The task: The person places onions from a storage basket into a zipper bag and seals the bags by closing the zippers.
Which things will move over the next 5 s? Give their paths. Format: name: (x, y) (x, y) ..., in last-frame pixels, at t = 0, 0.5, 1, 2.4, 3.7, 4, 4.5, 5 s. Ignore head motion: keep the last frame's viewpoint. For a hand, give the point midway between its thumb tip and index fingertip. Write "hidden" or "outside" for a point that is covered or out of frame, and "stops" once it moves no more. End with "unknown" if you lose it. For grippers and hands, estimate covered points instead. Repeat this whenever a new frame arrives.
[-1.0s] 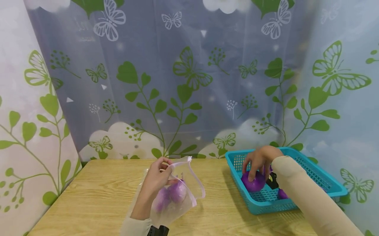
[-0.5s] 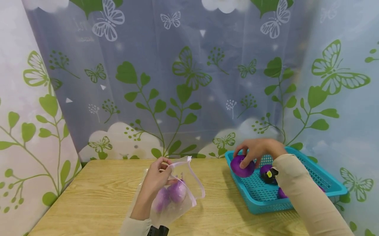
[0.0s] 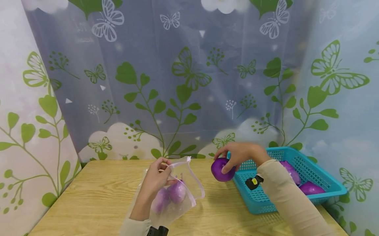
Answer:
dark purple onion: (223, 170) (197, 175) (191, 181) (184, 185) (168, 178) stops
right hand: (217, 164) (194, 169) (189, 176) (194, 182) (185, 177) (196, 169) (225, 159) (248, 161)

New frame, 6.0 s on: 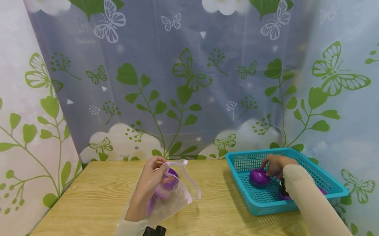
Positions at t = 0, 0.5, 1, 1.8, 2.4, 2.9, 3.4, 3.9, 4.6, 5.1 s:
dark purple onion: (259, 178) (252, 177) (249, 174) (246, 174) (247, 170) (238, 155) (216, 162) (196, 177) (185, 188) (179, 196)
right hand: (260, 169) (250, 167) (244, 168) (241, 169) (241, 165) (233, 152) (214, 158) (194, 171) (185, 183) (185, 188)

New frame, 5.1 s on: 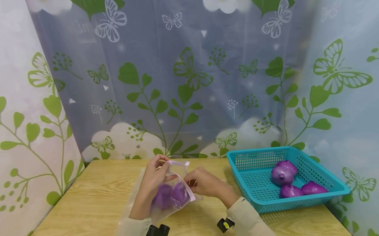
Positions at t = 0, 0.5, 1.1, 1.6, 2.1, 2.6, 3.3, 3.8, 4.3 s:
light purple onion: (282, 175) (282, 175) (282, 175) (282, 175) (282, 175) (282, 175) (280, 175) (277, 175) (269, 166)
right hand: (186, 186) (186, 185) (213, 165) (242, 159) (268, 160) (275, 165) (270, 168) (266, 168) (259, 160)

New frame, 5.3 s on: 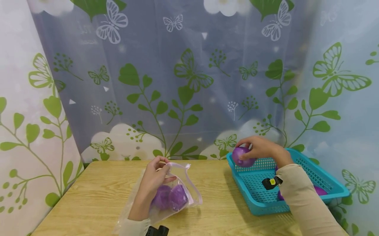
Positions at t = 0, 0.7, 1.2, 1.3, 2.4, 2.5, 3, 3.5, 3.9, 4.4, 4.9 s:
light purple onion: (243, 156) (230, 160) (221, 165) (220, 165) (206, 171) (205, 171) (200, 175) (196, 177) (195, 181) stops
right hand: (235, 151) (222, 155) (215, 159) (214, 160) (201, 166) (200, 166) (195, 169) (191, 172) stops

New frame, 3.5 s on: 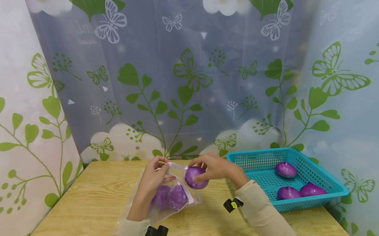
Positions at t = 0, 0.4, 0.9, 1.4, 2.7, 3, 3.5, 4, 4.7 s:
dark purple onion: (178, 197) (178, 197) (177, 196) (175, 196) (174, 196) (173, 196) (171, 197) (171, 200) (171, 201)
light purple onion: (196, 177) (195, 180) (193, 180) (192, 179) (180, 176) (178, 178) (172, 180) (157, 192) (155, 193)
right hand: (191, 171) (189, 174) (189, 175) (189, 173) (179, 171) (180, 173) (180, 176) (179, 180) (205, 160)

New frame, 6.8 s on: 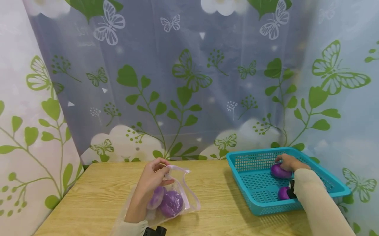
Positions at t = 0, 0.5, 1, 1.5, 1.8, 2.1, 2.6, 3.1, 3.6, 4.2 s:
purple onion: (280, 172) (274, 175) (269, 173) (265, 172) (264, 171) (257, 164) (244, 154) (216, 164) (197, 175) (191, 178)

